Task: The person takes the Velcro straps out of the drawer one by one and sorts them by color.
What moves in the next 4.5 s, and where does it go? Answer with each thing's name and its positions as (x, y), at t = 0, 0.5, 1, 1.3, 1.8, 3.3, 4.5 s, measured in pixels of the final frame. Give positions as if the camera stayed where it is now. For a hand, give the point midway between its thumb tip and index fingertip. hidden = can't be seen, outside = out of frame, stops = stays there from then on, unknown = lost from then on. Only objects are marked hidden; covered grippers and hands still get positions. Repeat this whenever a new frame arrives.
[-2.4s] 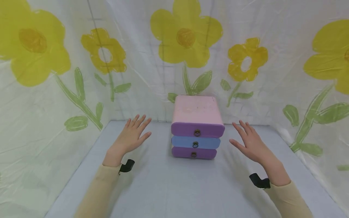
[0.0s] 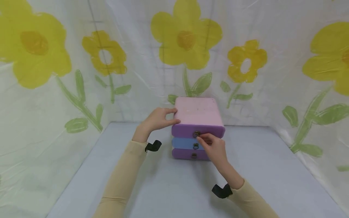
purple drawer: (198, 131) (198, 131) (198, 131) (198, 132) (199, 134) (200, 140) (201, 145)
right hand: (196, 139) (196, 139) (196, 140) (196, 141) (197, 144) (200, 155) (200, 163)

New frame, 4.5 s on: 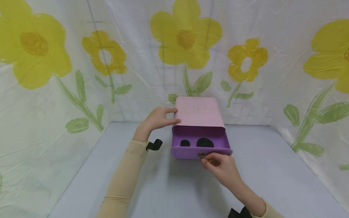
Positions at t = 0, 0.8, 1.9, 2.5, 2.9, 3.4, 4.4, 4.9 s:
right hand: (200, 162) (202, 164) (225, 148) (217, 136) (209, 137) (203, 140) (201, 145) (201, 145)

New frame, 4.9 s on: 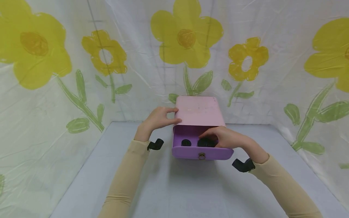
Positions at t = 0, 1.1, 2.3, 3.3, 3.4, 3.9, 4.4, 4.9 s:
large dark Velcro roll: (207, 143) (216, 137) (243, 132) (245, 133) (244, 133) (240, 134) (239, 137) (237, 140)
right hand: (202, 145) (213, 137) (241, 131) (242, 133) (241, 133) (238, 134) (236, 136) (234, 138)

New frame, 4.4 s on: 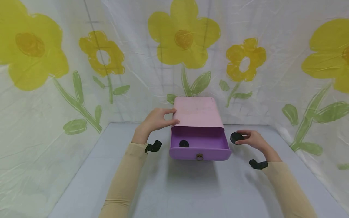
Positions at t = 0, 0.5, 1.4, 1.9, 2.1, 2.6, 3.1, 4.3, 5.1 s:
right hand: (235, 137) (232, 139) (233, 143) (234, 143) (235, 143) (239, 140) (241, 138) (231, 129) (213, 130)

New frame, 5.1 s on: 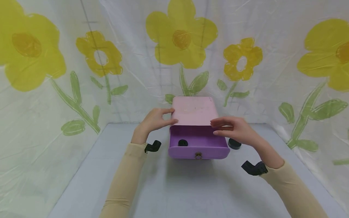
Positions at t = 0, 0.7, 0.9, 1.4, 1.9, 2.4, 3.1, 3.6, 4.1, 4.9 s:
small dark Velcro roll: (183, 143) (183, 143) (183, 143) (183, 143) (183, 143) (183, 143) (183, 144) (186, 143) (193, 138) (207, 134)
right hand: (211, 129) (196, 135) (191, 135) (184, 138) (182, 141) (181, 143) (182, 146) (185, 145) (191, 140) (206, 135)

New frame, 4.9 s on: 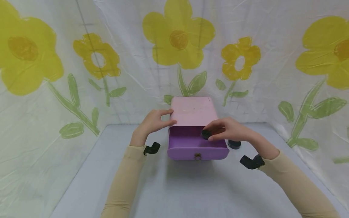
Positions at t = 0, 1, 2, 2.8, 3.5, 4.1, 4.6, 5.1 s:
small dark Velcro roll: (206, 134) (223, 130) (236, 131) (243, 135) (247, 137) (247, 139) (246, 142) (246, 143)
right hand: (205, 136) (222, 131) (235, 132) (242, 136) (246, 137) (246, 140) (245, 142) (245, 143)

